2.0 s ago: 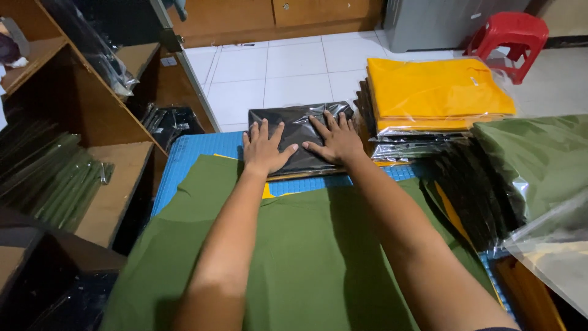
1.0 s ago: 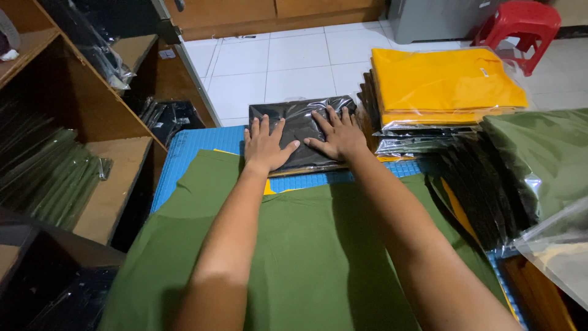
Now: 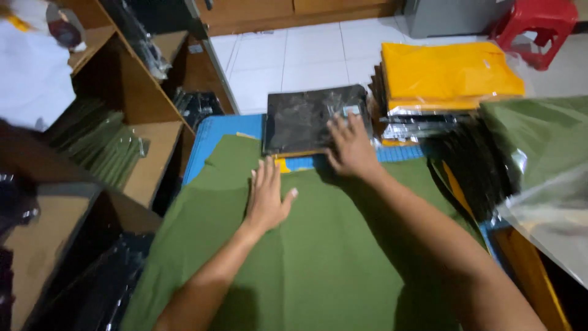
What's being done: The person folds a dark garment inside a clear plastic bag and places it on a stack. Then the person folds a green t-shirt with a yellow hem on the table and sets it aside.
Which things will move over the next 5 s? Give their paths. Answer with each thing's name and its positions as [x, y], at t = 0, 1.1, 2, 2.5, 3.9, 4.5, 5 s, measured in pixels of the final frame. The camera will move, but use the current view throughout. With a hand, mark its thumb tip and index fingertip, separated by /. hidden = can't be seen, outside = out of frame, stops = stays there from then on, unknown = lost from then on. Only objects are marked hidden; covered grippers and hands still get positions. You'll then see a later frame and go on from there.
green t-shirt: [317, 253] [317, 253] [311, 252] [310, 245] [310, 241] [308, 243] [309, 229]
left hand: [294, 190]/[278, 164] outside outside outside outside outside [185, 247]/[193, 238]
right hand: [328, 150]/[328, 121] outside outside outside outside outside [494, 274]/[488, 260]

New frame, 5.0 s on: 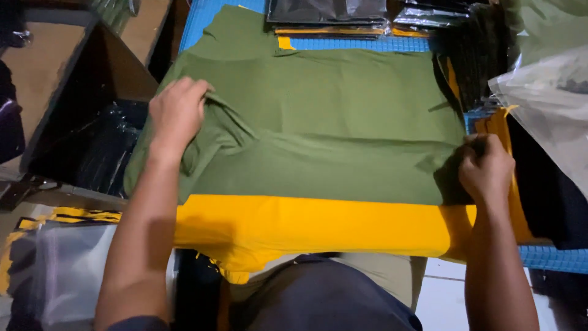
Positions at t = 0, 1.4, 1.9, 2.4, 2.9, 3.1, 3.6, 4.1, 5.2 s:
left hand: [199, 99]/[207, 91] [275, 126]/[264, 132] [281, 135]/[281, 130] [294, 132]/[289, 131] [289, 133]/[286, 134] [290, 133]/[286, 135] [343, 182]/[340, 149] [299, 167]/[297, 145] [171, 89]/[165, 85]
right hand: [471, 151]/[470, 141] [456, 148]/[458, 135] [455, 151]/[462, 134] [460, 147]/[463, 130] [453, 150]/[463, 130] [453, 148]/[461, 131] [359, 175]/[365, 140] [443, 156]/[443, 138] [250, 110]/[242, 96]

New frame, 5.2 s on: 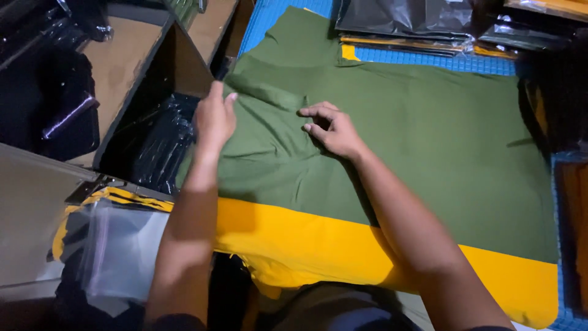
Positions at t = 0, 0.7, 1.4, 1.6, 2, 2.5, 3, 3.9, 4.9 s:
green t-shirt: [363, 145] [363, 142] [363, 139] [362, 140] [362, 140] [352, 143] [348, 141] [346, 143] [346, 146]
left hand: [231, 98]/[226, 92] [252, 97]/[246, 99] [226, 127]/[210, 135] [220, 136]/[205, 143] [214, 136]/[199, 147] [211, 145]/[193, 151] [204, 146]/[189, 164] [219, 138]/[204, 143] [251, 160]/[235, 138]
right hand: [307, 127]/[300, 112] [312, 121]/[308, 103] [314, 126]/[311, 107] [315, 126]/[310, 106] [315, 125]/[310, 106] [283, 105]/[276, 91] [294, 96]/[280, 86] [280, 93]/[264, 76] [301, 101]/[290, 89]

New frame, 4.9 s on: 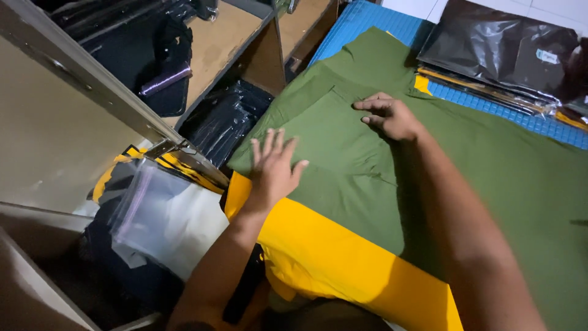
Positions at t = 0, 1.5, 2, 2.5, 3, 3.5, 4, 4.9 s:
green t-shirt: [400, 175] [400, 170] [406, 169] [411, 172] [413, 171] [418, 173] [417, 173] [423, 176]
left hand: [305, 162]/[295, 138] [259, 137]/[245, 138] [274, 134]/[259, 132] [272, 131]/[261, 132] [271, 129]/[257, 128] [397, 177]/[401, 165] [419, 179]/[402, 175] [419, 181]/[403, 174]
right hand: [364, 119]/[356, 105] [369, 113]/[361, 95] [380, 130]/[403, 116] [391, 170]/[401, 165] [400, 172]/[412, 168] [480, 219]/[503, 215] [533, 234]/[552, 239] [579, 253]/outside

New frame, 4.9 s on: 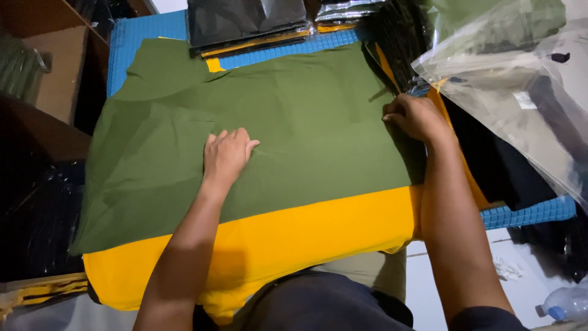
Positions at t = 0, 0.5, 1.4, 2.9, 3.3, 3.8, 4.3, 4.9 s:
green t-shirt: [257, 138] [258, 138] [248, 142] [247, 138] [242, 140] [240, 141] [245, 139] [249, 137]
left hand: [257, 144]/[242, 147] [308, 183]/[297, 152] [268, 201]/[258, 167] [86, 198]/[76, 218] [161, 216]/[123, 211] [128, 222]/[81, 218] [158, 178]/[156, 179] [153, 124]/[136, 112]
right hand: [385, 118]/[390, 111] [319, 179]/[321, 138] [301, 187]/[303, 143] [303, 185]/[303, 142] [303, 183]/[301, 139] [302, 184]/[300, 140] [233, 148]/[232, 122] [209, 139]/[202, 126]

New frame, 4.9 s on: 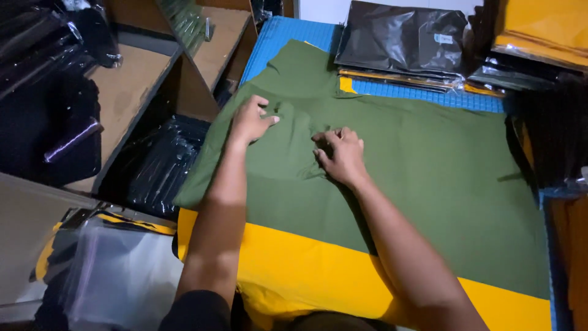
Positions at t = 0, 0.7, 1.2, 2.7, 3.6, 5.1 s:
left hand: [275, 120]/[264, 104] [269, 96]/[263, 94] [287, 150]/[264, 126] [234, 189]/[185, 174] [224, 186]/[224, 178] [209, 209]/[203, 195]
right hand: [318, 153]/[317, 139] [322, 148]/[322, 141] [324, 147]/[324, 143] [270, 126]/[279, 99] [273, 123]/[273, 104] [326, 223]/[327, 224]

